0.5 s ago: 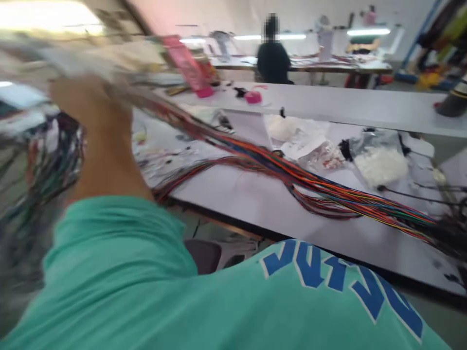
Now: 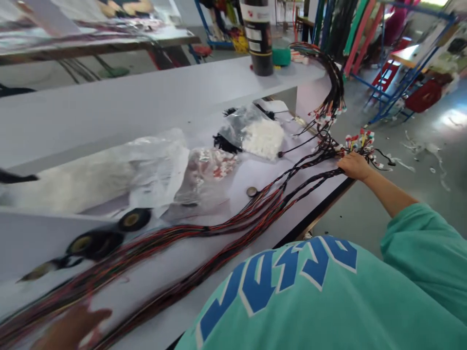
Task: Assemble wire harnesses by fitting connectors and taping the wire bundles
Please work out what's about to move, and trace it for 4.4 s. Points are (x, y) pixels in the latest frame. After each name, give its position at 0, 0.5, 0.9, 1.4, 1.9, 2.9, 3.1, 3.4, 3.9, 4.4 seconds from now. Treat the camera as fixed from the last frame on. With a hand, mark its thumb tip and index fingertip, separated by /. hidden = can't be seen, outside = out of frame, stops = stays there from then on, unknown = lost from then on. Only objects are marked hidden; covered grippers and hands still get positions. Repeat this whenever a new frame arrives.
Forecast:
long multicolored wire harness bundle with black taped ends: (219, 261) (297, 207) (323, 198) (325, 198) (349, 191) (321, 186) (322, 182) (329, 176) (298, 191) (286, 202)
right hand: (340, 165)/(339, 168) (341, 163)/(340, 166) (343, 160)/(343, 165) (352, 168)/(350, 171) (367, 188)/(362, 188) (347, 172)/(340, 171) (346, 172)/(340, 173) (352, 166)/(348, 168) (308, 138)/(308, 141) (311, 158)/(307, 158)

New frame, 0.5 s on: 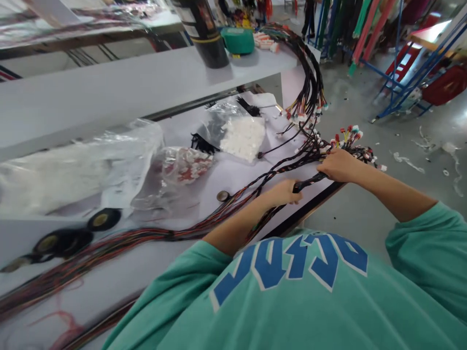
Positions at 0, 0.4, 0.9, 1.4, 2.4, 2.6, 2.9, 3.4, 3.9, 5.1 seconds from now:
long multicolored wire harness bundle with black taped ends: (266, 218) (300, 208) (302, 208) (331, 201) (304, 192) (304, 188) (308, 184) (273, 198) (265, 207) (265, 213)
left hand: (305, 195)/(306, 186) (308, 194)/(307, 187) (324, 187)/(318, 189) (331, 205)/(328, 203) (328, 178)/(327, 176) (330, 178)/(328, 175) (334, 172)/(329, 172) (291, 155)/(286, 159) (277, 164)/(275, 163) (298, 168)/(298, 176)
right hand: (323, 170)/(322, 173) (327, 166)/(327, 171) (336, 176)/(335, 178) (352, 200)/(347, 199) (337, 177)/(330, 175) (335, 178)/(330, 177) (339, 172)/(336, 174) (292, 138)/(293, 140) (296, 160)/(293, 160) (298, 168)/(294, 170)

